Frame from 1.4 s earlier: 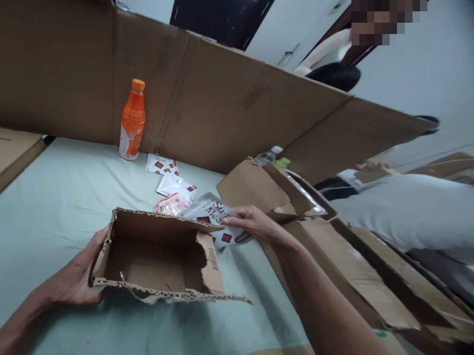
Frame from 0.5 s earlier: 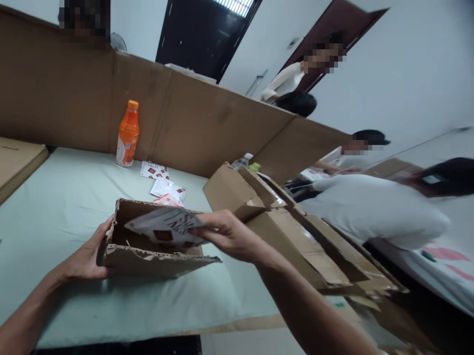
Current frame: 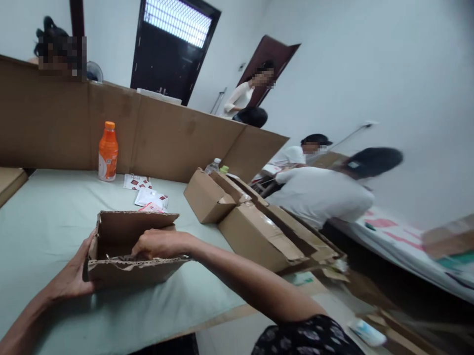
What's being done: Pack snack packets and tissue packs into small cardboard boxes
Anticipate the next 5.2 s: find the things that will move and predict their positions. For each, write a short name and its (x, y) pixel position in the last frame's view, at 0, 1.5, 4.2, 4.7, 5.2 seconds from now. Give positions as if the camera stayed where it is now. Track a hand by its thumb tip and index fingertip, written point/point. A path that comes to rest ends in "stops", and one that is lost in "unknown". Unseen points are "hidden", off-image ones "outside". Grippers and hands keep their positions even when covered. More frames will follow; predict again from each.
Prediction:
small cardboard box with torn flaps: (135, 250) (149, 251) (144, 253) (144, 253) (141, 252)
pink snack packet: (153, 208) (164, 211) (140, 258) stops
left hand: (100, 275)/(98, 228) (113, 283)/(133, 277) (93, 290)/(111, 262) (96, 275)/(84, 241) unknown
right hand: (144, 260)/(135, 269) (167, 217)/(165, 218) (211, 265)/(196, 254) unknown

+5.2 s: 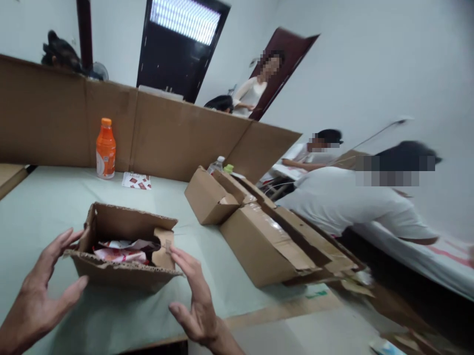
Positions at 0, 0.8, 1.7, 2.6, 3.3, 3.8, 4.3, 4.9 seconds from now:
small cardboard box with torn flaps: (124, 250) (134, 251) (128, 248) (239, 243) stops
right hand: (172, 303)/(174, 254) (169, 264)/(164, 233) (152, 282)/(145, 240) (246, 258)/(273, 243) (158, 219)/(159, 208) (130, 191)/(133, 186) (134, 216)/(136, 208) (139, 283)/(138, 258)

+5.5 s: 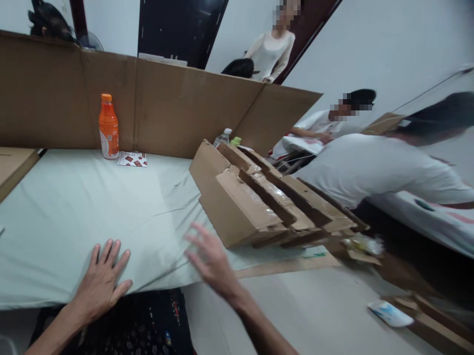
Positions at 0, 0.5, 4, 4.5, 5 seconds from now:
small cardboard box with torn flaps: (238, 209) (233, 211) (121, 220) (70, 187) (4, 144)
right hand: (189, 251)/(184, 240) (244, 208)/(245, 199) (140, 207)/(138, 214) (167, 215)/(165, 212) (212, 167)/(214, 165)

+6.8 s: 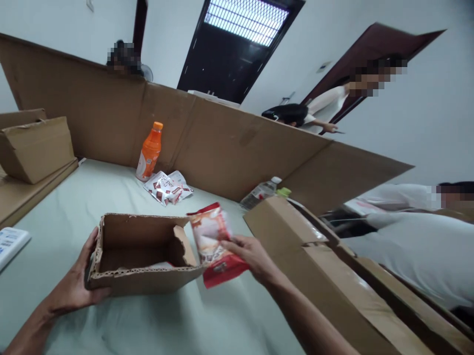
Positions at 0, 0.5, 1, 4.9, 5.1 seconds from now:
small brown cardboard box: (144, 254) (148, 264) (152, 274) (85, 157) (85, 157)
long brown cardboard box: (348, 301) (348, 301) (348, 301) (344, 301) (367, 310)
red snack packet: (217, 245) (160, 176) stops
orange and white snack packet: (156, 265) (149, 274) (141, 286) (169, 202) (169, 202)
right hand: (219, 237)/(224, 245) (202, 217)/(199, 219) (172, 286)/(159, 292) (341, 280)/(344, 280) (334, 280)/(342, 288)

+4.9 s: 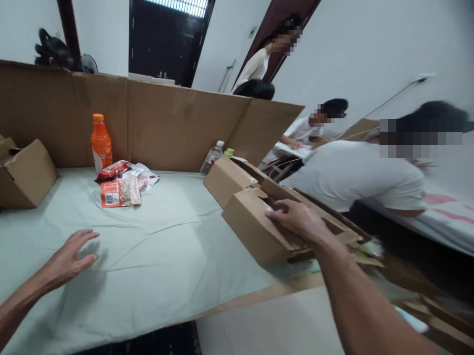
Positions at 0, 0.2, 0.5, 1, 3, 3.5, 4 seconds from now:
long brown cardboard box: (263, 227) (269, 228) (192, 263) (144, 282) hidden hidden hidden
bunch of red and white snack packets: hidden hidden (185, 236) (139, 289) (119, 195) stops
left hand: (94, 250)/(97, 236) (104, 257)/(109, 241) (116, 288)/(110, 235) (107, 327)/(100, 242) unknown
right hand: (265, 212)/(267, 212) (256, 213)/(261, 218) (201, 261)/(193, 262) (157, 302)/(145, 278) (157, 226)/(158, 225) (150, 224)/(146, 219) unknown

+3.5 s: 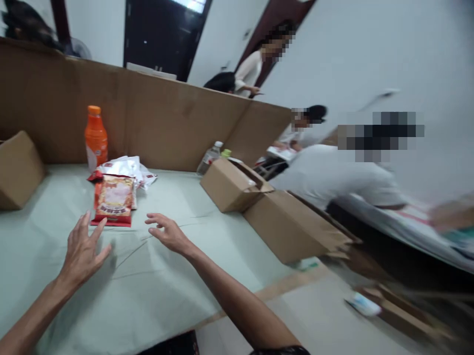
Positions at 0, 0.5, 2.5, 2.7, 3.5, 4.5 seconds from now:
small taped cardboard box: (233, 185) hidden (106, 292) (106, 287) outside outside
bunch of red and silver snack packets: hidden hidden (193, 179) (180, 189) (147, 214) (147, 214)
left hand: (107, 241)/(105, 220) (124, 224)/(122, 208) (58, 335)/(58, 339) (69, 334)/(18, 282) outside outside

